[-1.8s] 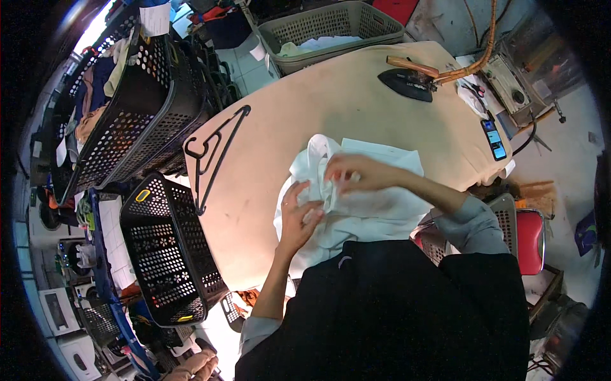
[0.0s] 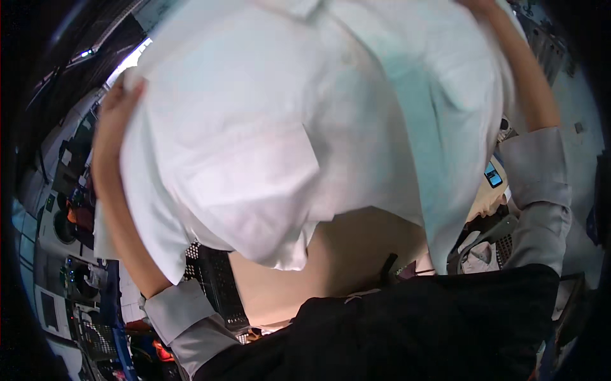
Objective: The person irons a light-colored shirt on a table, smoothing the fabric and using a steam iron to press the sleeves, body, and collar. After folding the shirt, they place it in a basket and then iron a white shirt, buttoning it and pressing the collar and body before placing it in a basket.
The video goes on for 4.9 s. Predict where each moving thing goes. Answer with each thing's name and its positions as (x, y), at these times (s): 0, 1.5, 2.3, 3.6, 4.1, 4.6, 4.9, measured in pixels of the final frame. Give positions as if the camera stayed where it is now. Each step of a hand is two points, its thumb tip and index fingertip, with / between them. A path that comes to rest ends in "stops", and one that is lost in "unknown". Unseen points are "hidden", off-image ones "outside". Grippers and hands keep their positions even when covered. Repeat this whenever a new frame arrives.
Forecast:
white short-sleeved shirt: (325, 124) (330, 214) (327, 187) (327, 187) (334, 207) (339, 220) (338, 219)
left hand: (144, 79)/(142, 74) (293, 156)/(284, 154) (299, 209)/(306, 183) (315, 214)/(318, 195) (303, 172)/(301, 170) (326, 194)/(322, 193) (327, 192)/(326, 195)
right hand: outside (314, 150)/(317, 149) (337, 156)/(334, 154) (429, 23)/(419, 15) (331, 182)/(330, 179) (334, 185)/(335, 183) (330, 189)/(331, 188)

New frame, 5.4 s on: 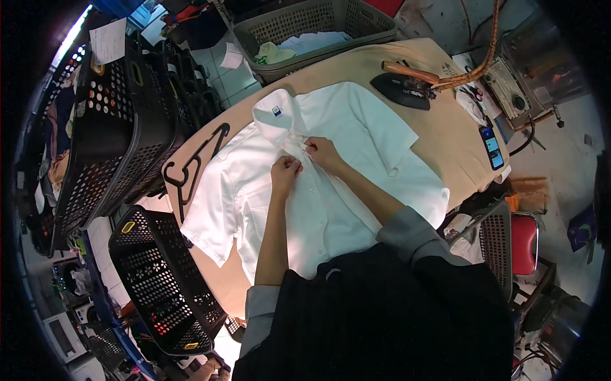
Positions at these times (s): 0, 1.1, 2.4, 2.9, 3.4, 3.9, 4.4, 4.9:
white short-sleeved shirt: (313, 190) (313, 190) (320, 192) (319, 199) (316, 199) (313, 198) (320, 207) (319, 204)
left hand: (297, 160)/(297, 161) (290, 161)/(290, 163) (315, 184)/(311, 184) (315, 185)/(314, 184) (310, 189)/(307, 190) (306, 190)/(302, 192) (329, 222)/(323, 220) (328, 215)/(327, 218)
right hand: (306, 148)/(306, 147) (296, 164)/(299, 159) (323, 178)/(324, 175) (320, 182)/(319, 180) (311, 193)/(317, 188) (309, 186)/(312, 191) (344, 219)/(344, 211) (335, 218)/(334, 214)

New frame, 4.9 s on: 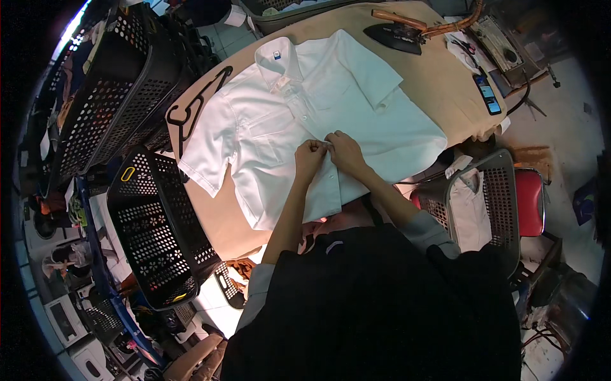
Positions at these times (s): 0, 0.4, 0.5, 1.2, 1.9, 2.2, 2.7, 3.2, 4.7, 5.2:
white short-sleeved shirt: (315, 135) (315, 134) (314, 133) (310, 133) (310, 134) (308, 135) (309, 133) (307, 132) (287, 86) (288, 84)
left hand: (324, 145)/(323, 149) (324, 146)/(323, 146) (323, 145)/(323, 146) (317, 144)/(316, 149) (317, 144)/(313, 146) (315, 146)/(311, 148) (315, 146)/(308, 147) (305, 145)/(295, 147) (285, 103)/(281, 97) (289, 97)/(284, 96)
right hand: (330, 146)/(329, 142) (331, 142)/(330, 138) (331, 144)/(330, 140) (322, 147)/(326, 145) (324, 148)/(325, 145) (322, 149)/(325, 145) (317, 144)/(322, 143) (323, 138)/(327, 132) (301, 100)/(301, 89) (298, 87)/(299, 82)

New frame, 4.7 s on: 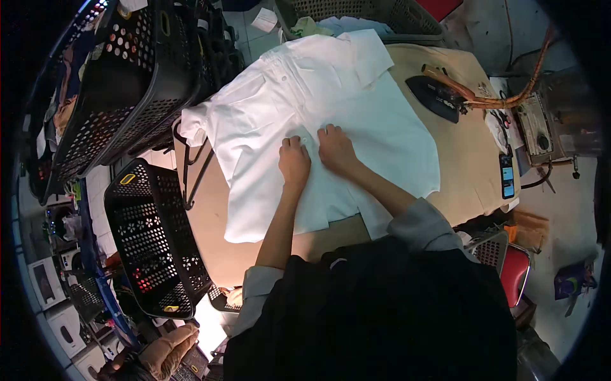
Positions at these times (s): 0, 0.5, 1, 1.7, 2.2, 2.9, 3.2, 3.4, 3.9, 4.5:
left hand: (304, 148)/(301, 141) (309, 140)/(304, 137) (313, 141)/(310, 139) (309, 141)/(310, 141) (306, 142)/(303, 142) (319, 176)/(315, 175) (322, 178)/(318, 177) (321, 178)/(319, 178) (314, 178)/(314, 177) (313, 175)/(308, 175)
right hand: (322, 148)/(324, 136) (321, 133)/(323, 127) (318, 139)/(318, 134) (314, 142)/(318, 137) (311, 141)/(314, 139) (325, 174)/(327, 170) (326, 178)/(327, 174) (325, 180)/(326, 175) (319, 174)/(321, 170) (318, 178)/(321, 176)

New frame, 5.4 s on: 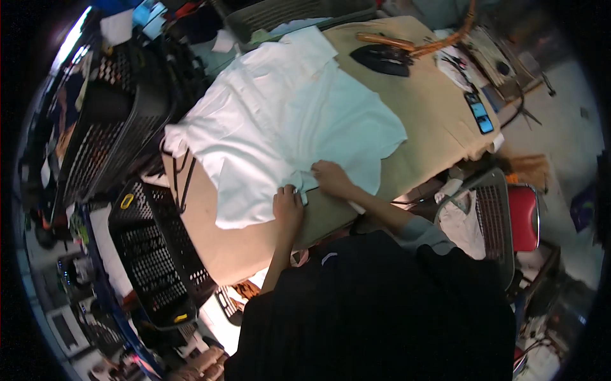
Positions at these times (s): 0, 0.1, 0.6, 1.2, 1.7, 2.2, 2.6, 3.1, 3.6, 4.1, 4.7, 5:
white short-sleeved shirt: (282, 129) (279, 130) (270, 129) (265, 128) (267, 127) (270, 136) (278, 152) (281, 200) (281, 190) (271, 201) (205, 271) (202, 189)
left hand: (297, 193)/(291, 188) (288, 187)/(284, 186) (290, 165)/(289, 157) (286, 157)/(272, 156) (285, 162)/(279, 147) (278, 184)/(279, 179) (226, 199)/(214, 196) (158, 244)/(165, 245) (258, 133)/(261, 142) (287, 148)/(284, 165) (115, 310)/(113, 301) (124, 209)/(127, 208)
right hand: (315, 178)/(313, 170) (319, 172)/(319, 168) (300, 144)/(300, 140) (286, 157)/(287, 152) (291, 158)/(287, 152) (298, 182)/(294, 176) (369, 130)/(372, 119) (421, 149)/(423, 144) (359, 127)/(365, 122) (328, 147)/(334, 142) (327, 192)/(324, 174) (338, 52)/(341, 46)

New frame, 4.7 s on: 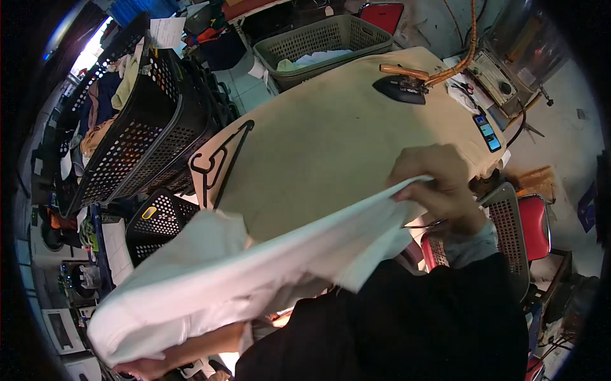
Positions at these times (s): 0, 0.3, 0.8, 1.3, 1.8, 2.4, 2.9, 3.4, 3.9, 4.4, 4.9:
white short-sleeved shirt: (253, 271) (274, 182) (286, 200) (289, 184) (286, 190) (273, 199) (273, 220) (283, 217) (278, 212) (265, 207) (178, 124)
black steam iron with wooden handle: (402, 87) (402, 87) (402, 87) (402, 87) (398, 88) (308, 153) (302, 149) (360, 110) (380, 95) (386, 93) (386, 93)
left hand: (132, 313)/(129, 305) (159, 210)/(160, 211) (266, 150)/(260, 141) (268, 154)/(261, 151) (257, 157)/(251, 162) (231, 157)/(230, 157) (208, 203)/(201, 200) (200, 221)/(196, 215) (193, 228)/(189, 225) (139, 295)/(136, 293) unknown
right hand: (391, 182)/(389, 167) (376, 81)/(376, 76) (367, 146)/(374, 142) (345, 148)/(341, 129) (408, 80)/(403, 72) (312, 147)/(307, 144) (310, 136)/(305, 131) (373, 97)/(369, 90) (387, 79)/(387, 73) (343, 116)/(336, 112) outside

